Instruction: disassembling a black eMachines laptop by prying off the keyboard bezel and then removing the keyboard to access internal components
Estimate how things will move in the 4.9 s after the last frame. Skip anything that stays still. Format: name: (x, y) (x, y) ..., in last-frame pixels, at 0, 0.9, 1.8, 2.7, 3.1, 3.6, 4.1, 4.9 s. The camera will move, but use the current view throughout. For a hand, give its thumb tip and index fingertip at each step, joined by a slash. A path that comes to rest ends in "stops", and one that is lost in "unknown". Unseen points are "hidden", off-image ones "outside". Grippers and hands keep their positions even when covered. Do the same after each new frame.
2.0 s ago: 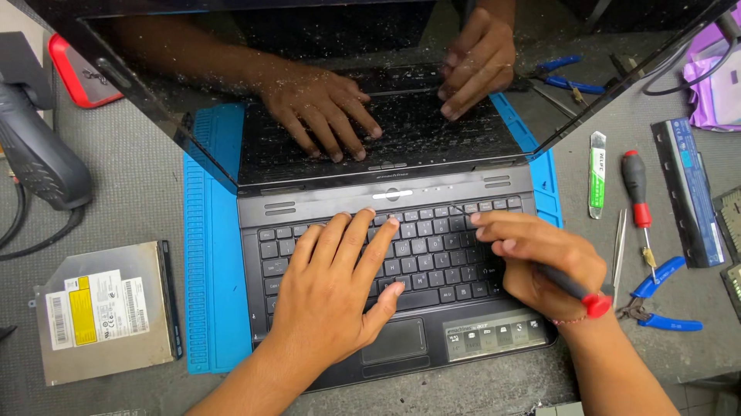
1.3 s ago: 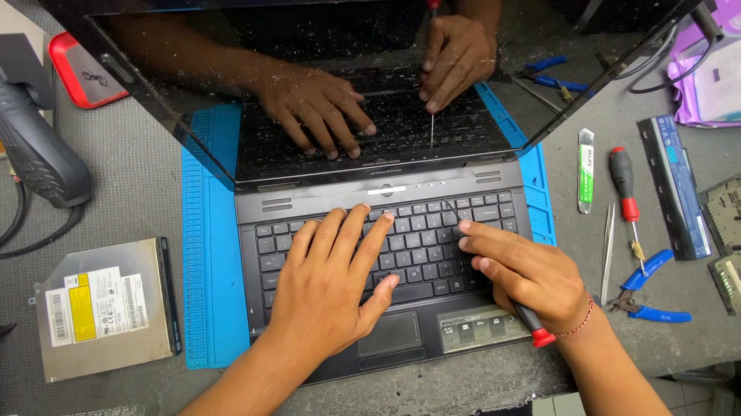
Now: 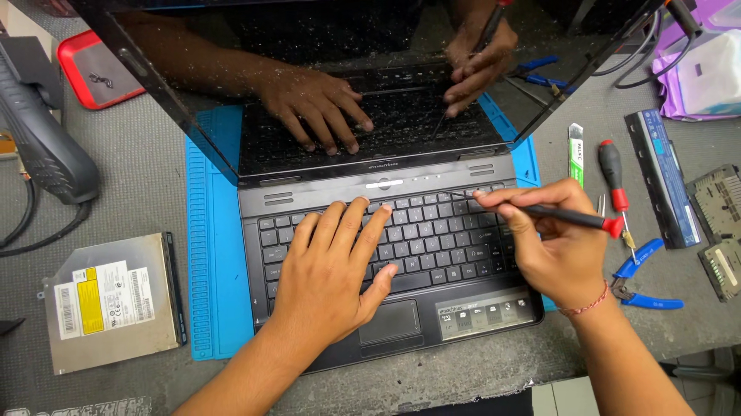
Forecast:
thin black screwdriver with red cap: (533, 210) (530, 148) (499, 262) (529, 216) (536, 208) (539, 189) (533, 187) (529, 175)
right hand: (506, 208)/(522, 209) (498, 162)/(512, 154) (485, 248)/(480, 252) (500, 207)/(515, 217) (503, 202)/(521, 203) (504, 195)/(519, 193) (503, 189)/(517, 188) (496, 183)/(508, 180)

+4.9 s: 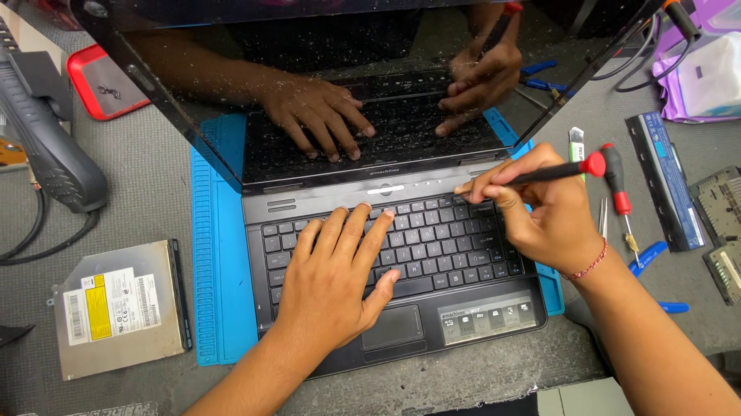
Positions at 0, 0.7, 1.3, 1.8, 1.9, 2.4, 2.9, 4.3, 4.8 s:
thin black screwdriver with red cap: (528, 178) (516, 216) (495, 267) (481, 276) (480, 276) (486, 265) (476, 261) (465, 263) (495, 243)
left hand: (396, 269)/(386, 213) (402, 284)/(392, 218) (402, 284)/(393, 218) (403, 284)/(394, 218) (403, 284)/(393, 219) (401, 283)/(390, 219) (403, 287)/(393, 219) (407, 300)/(400, 235) (407, 299)/(401, 238)
right hand: (495, 186)/(507, 183) (488, 204)/(486, 216) (483, 258)/(474, 256) (465, 257)/(472, 268) (463, 257)/(470, 270) (462, 288)/(471, 243) (479, 292)/(480, 256) (468, 286)/(475, 254) (507, 262)/(500, 235)

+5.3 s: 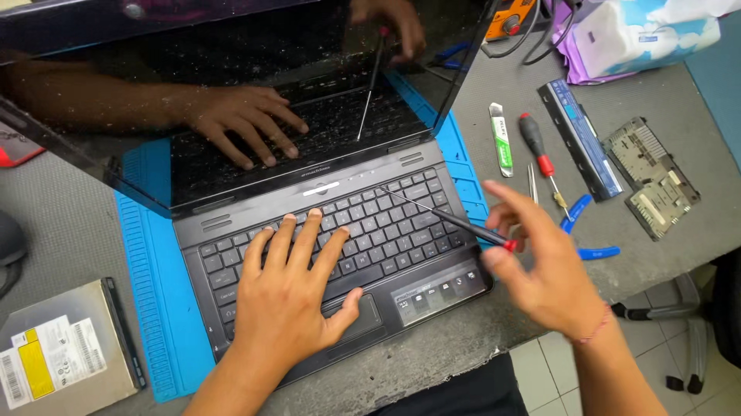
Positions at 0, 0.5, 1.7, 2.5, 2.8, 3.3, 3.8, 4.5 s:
green and white metal pry tool: (501, 140) (501, 140) (497, 126) (380, 186) hidden hidden hidden hidden
right hand: (485, 252)/(481, 188) (524, 148)/(538, 132) (492, 128)/(490, 112) (393, 181)/(379, 175) (388, 189)/(375, 183) (403, 186)/(377, 182) (385, 180)/(379, 182) (376, 180)/(379, 179)

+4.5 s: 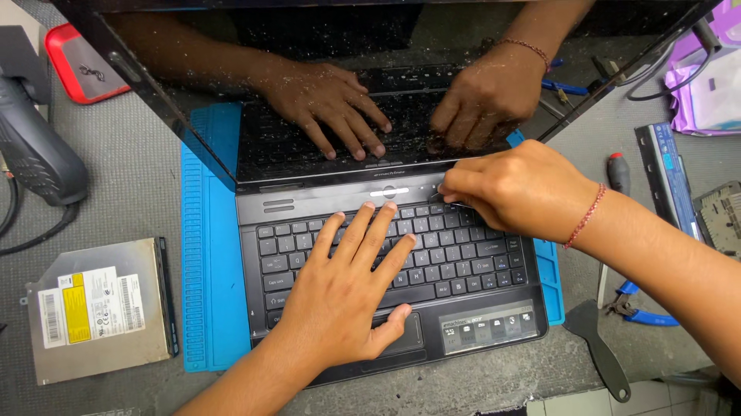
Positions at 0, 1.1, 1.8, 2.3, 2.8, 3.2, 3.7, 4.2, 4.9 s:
left hand: (411, 311)/(411, 239) (412, 314)/(405, 227) (405, 315)/(395, 231) (408, 311)/(382, 221) (410, 311)/(382, 217) (412, 310)/(362, 212) stops
right hand: (454, 195)/(456, 194) (446, 195)/(452, 194) (435, 204)/(425, 198) (423, 203)/(416, 198) (417, 201)/(421, 197) (418, 208)/(436, 202) (434, 208)/(426, 204) (411, 206)/(413, 201) (396, 200)/(417, 199)

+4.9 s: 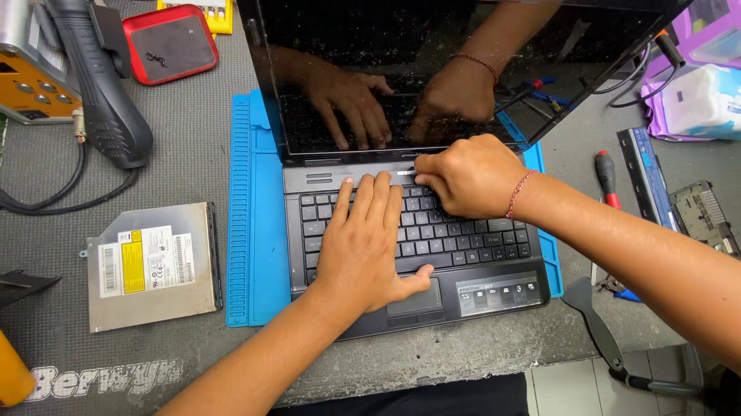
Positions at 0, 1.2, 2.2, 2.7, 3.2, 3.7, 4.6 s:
right hand: (420, 177)/(436, 179) (421, 179)/(439, 184) (444, 179)/(443, 181) (430, 181)/(433, 181) (418, 179)/(433, 184) (437, 180)/(440, 175) (431, 185)/(436, 187)

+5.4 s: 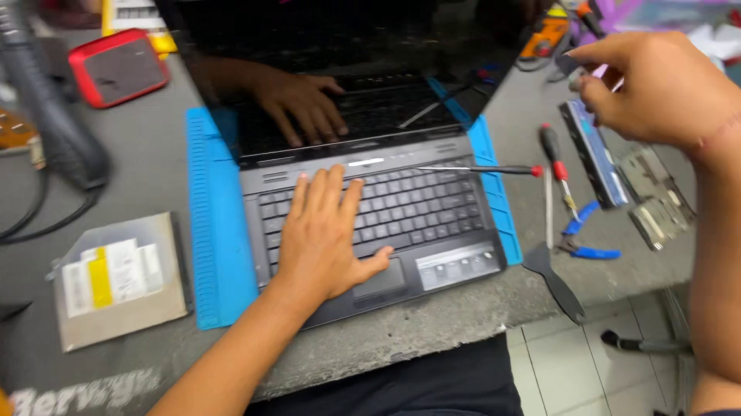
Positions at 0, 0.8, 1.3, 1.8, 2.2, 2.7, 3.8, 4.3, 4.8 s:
thin black screwdriver with red cap: (479, 169) (479, 169) (479, 169) (479, 169) (495, 122) (461, 122) hidden (586, 94) (693, 71)
green and white metal pry tool: (573, 74) (520, 131) stops
metal tweezers: (549, 206) (564, 197) (532, 140) (538, 160) (525, 179) stops
left hand: (392, 250)/(358, 181) (394, 247)/(365, 178) (393, 246)/(362, 176) (392, 247)/(362, 176) (392, 246)/(364, 177) (390, 246)/(369, 169) (286, 259)/(290, 257) (299, 245)/(300, 249) (467, 170)/(478, 168)
right hand: (575, 90)/(561, 68) (562, 201)/(562, 197) (540, 118)/(545, 112) (550, 170)/(534, 151) (517, 133)/(497, 135) (486, 169)/(475, 156) unknown

